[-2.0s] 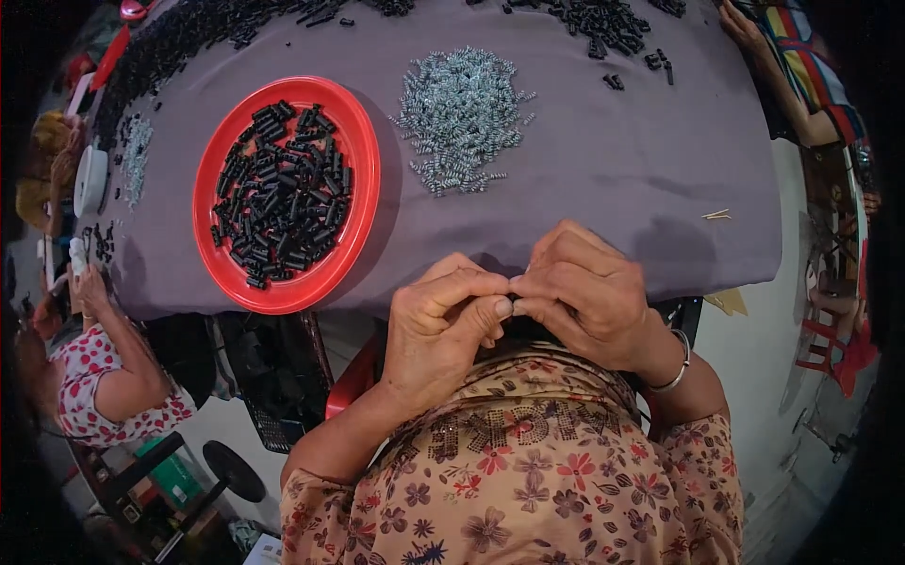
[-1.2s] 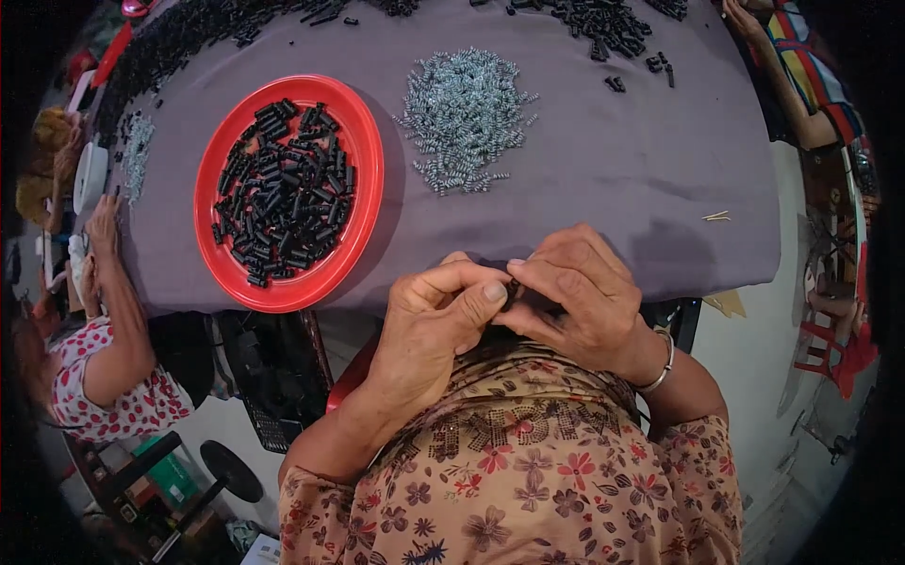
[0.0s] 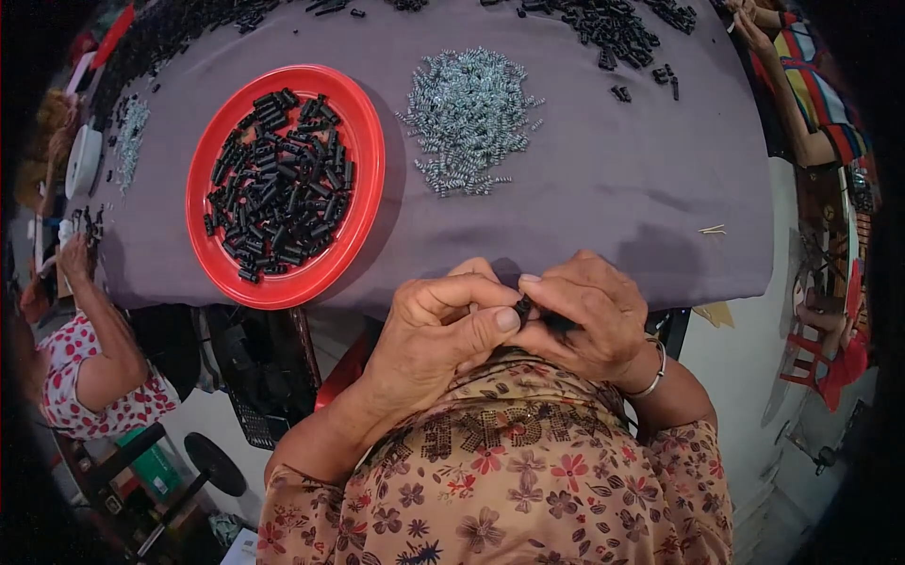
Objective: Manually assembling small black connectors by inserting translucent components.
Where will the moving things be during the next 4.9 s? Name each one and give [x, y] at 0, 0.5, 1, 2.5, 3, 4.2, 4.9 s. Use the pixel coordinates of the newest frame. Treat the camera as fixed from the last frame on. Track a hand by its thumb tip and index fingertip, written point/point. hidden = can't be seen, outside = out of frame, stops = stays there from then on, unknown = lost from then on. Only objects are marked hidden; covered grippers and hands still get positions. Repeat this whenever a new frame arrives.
black two-part connector: [522, 309] [521, 322] [543, 317] hidden [383, 181] hidden hidden
black connector sleeve: [659, 76] [659, 76] [659, 76] [659, 76] [659, 76] [592, 198] [514, 294]
left hand: [510, 310]/[525, 308] [505, 315]/[520, 324] [499, 318]/[533, 317] [503, 279]/[498, 302] [475, 265]/[485, 286] [496, 284]/[500, 279] [504, 306]/[493, 284]
right hand: [512, 323]/[528, 278] [508, 335]/[522, 293] [522, 329]/[538, 283] [500, 313]/[508, 272] [406, 194]/[401, 157] [604, 194]/[602, 162] [524, 296]/[546, 244]

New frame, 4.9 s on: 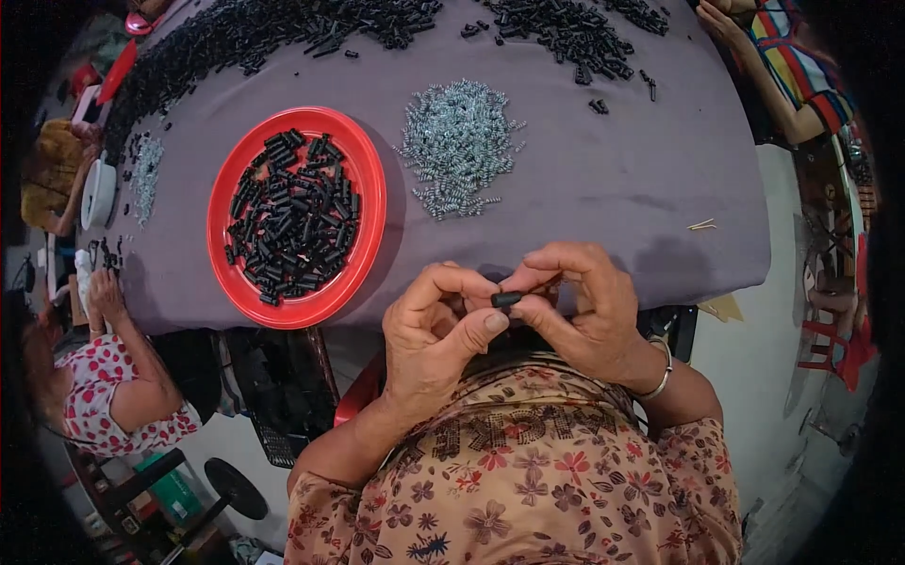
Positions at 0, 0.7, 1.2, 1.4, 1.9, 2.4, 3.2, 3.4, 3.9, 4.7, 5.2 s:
black connector sleeve: [505, 299] [494, 290] [501, 287] [494, 285] [495, 297] [498, 299] [508, 310] [513, 312] [510, 306] [496, 284] [495, 279]
black connector plunger: [598, 106] [598, 106] [598, 106] [598, 106] [598, 106] [598, 106] [598, 106] [598, 106] [598, 106] [598, 106] [583, 166]
small silver spring: hidden hidden hidden hidden [536, 289] [507, 294] hidden hidden hidden [493, 283] [496, 290]
left hand: [500, 312]/[488, 293] [483, 295]/[501, 283] [496, 292]/[507, 282] [488, 290]/[500, 278] [490, 303]/[497, 279] [501, 313]/[497, 282] [509, 326]/[476, 273] [512, 325]/[488, 282] [505, 310]/[503, 294] [489, 297]/[497, 281] [490, 289]/[500, 275]
right hand: [518, 302]/[533, 253] [548, 239]/[550, 217] [508, 200]/[507, 190] [542, 190]/[548, 182] [544, 286]/[543, 273] [517, 300]/[513, 279] [524, 323]/[528, 285] [528, 331]/[523, 291] [521, 319]/[518, 287] [598, 172]/[597, 162] [595, 98]/[597, 91]

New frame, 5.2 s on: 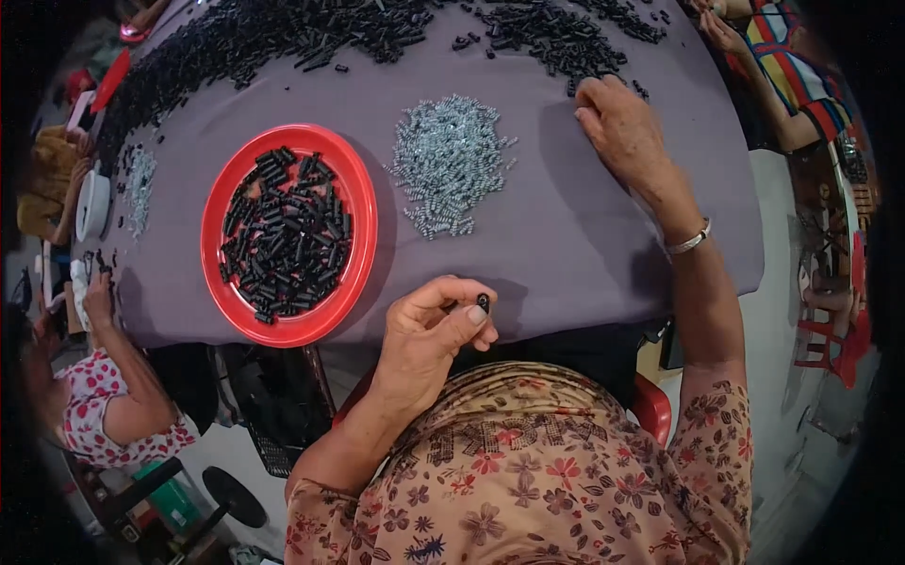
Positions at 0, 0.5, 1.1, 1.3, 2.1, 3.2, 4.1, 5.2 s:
black connector sleeve: [482, 302] [486, 322] [483, 315] [484, 317] [499, 326] [499, 329] [495, 324] [493, 323]
black connector plunger: [566, 192] [536, 285] [508, 295] [513, 300] [508, 318] [504, 323] [500, 312] hidden
left hand: [478, 311]/[488, 296] [481, 333]/[492, 312] [477, 326]/[489, 307] [478, 327]/[491, 309] [495, 335]/[503, 317] [485, 332]/[497, 323] [482, 328]/[496, 317] [488, 330]/[492, 326]
right hand: [582, 114]/[584, 106] [546, 274]/[520, 264] [514, 305]/[502, 280] [515, 309]/[504, 287] [515, 322]/[504, 298] [509, 343]/[494, 305] [491, 339]/[491, 285] [498, 334]/[495, 292]

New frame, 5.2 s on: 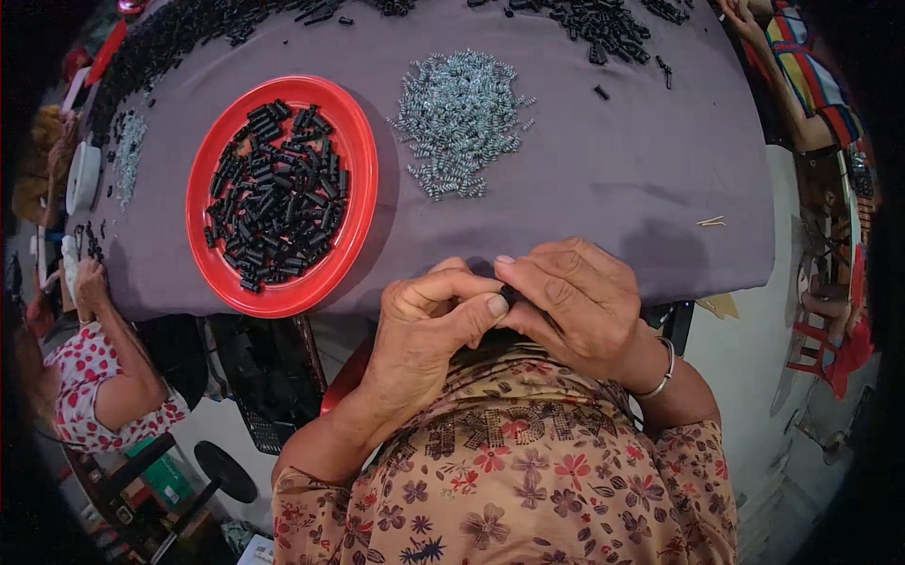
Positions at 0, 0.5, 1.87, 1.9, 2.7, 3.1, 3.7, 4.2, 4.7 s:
right hand: [511, 309]/[513, 260] [500, 295]/[502, 254] [525, 297]/[521, 278] [525, 297]/[521, 278] [527, 296]/[521, 284] [524, 300]/[519, 279] [524, 311]/[520, 288] [517, 309]/[518, 290] [528, 312]/[523, 284]

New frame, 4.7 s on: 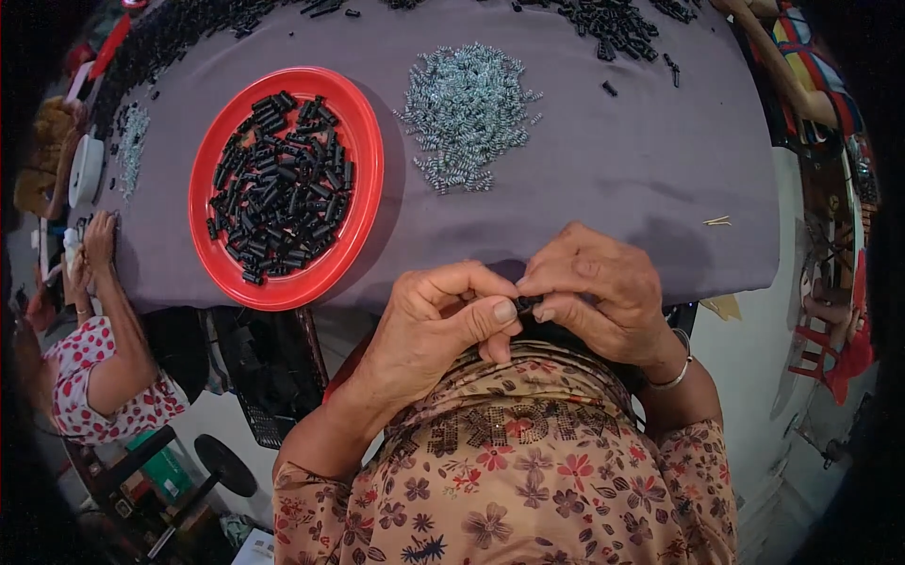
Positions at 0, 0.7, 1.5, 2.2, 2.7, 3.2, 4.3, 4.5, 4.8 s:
black connector sleeve: [520, 305] [512, 296] [508, 299] [501, 286] [491, 296] [501, 282] [481, 248] stops
black connector plunger: [533, 301] [523, 293] [536, 276] [549, 259] [551, 279] hidden hidden hidden [578, 194]
small silver spring: hidden hidden hidden [502, 286] [491, 297] [502, 281] [551, 181] [557, 174] [564, 164]
left hand: [508, 303]/[515, 304] [507, 299]/[501, 295] [514, 308]/[512, 285] [494, 293]/[517, 273] [488, 303]/[511, 283] [499, 296]/[507, 271] [481, 254]/[483, 241] stops
right hand: [533, 308]/[528, 279] [525, 299]/[525, 281] [525, 305]/[529, 284] [559, 258]/[548, 242] [560, 277]/[541, 251] [586, 201]/[594, 193] [574, 182]/[575, 174] [560, 183]/[566, 181] [583, 147]/[582, 144]

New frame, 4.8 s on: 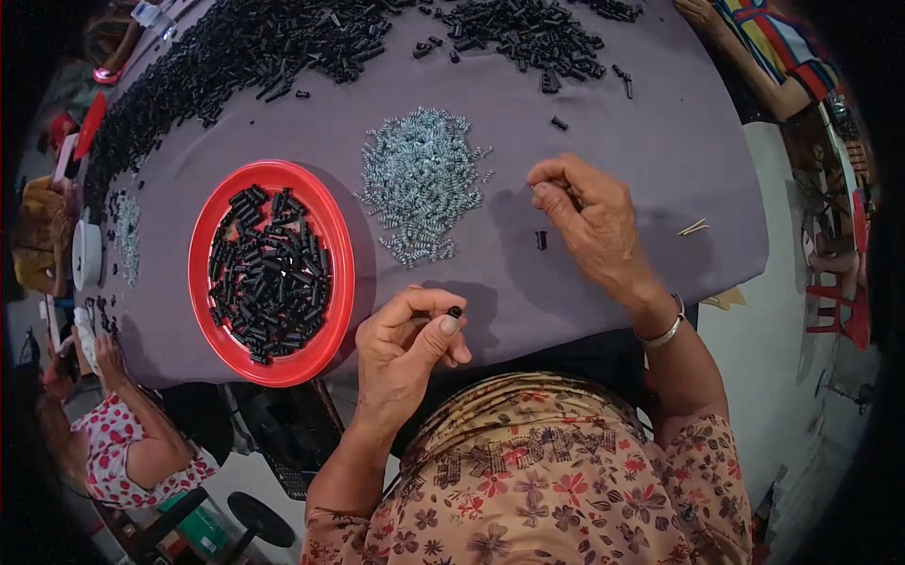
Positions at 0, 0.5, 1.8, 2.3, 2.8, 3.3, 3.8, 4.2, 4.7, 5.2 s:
black connector sleeve: [454, 312] [457, 315] [454, 316] [455, 315] [453, 311] [446, 311] [459, 332] [469, 336] [468, 341] [470, 332]
small silver spring: [523, 214] [533, 194] [517, 199] [488, 221] stops
small silver spring: hidden hidden hidden hidden [492, 175] [548, 193] [538, 265] [519, 290] [477, 340] [471, 330]
left hand: [452, 319]/[458, 305] [455, 322]/[461, 309] [451, 320]/[460, 307] [453, 320]/[462, 306] [450, 315]/[458, 302] [440, 318]/[448, 299] [449, 339]/[464, 317] [459, 342]/[470, 316] stops
right hand: [539, 192]/[539, 188] [533, 199]/[531, 181] [528, 195]/[519, 197] [511, 177]/[506, 167] [508, 184]/[503, 169] [550, 188]/[538, 190] [550, 247]/[529, 240] [525, 282]/[512, 280] [489, 339]/[480, 316] [532, 284]/[529, 260]

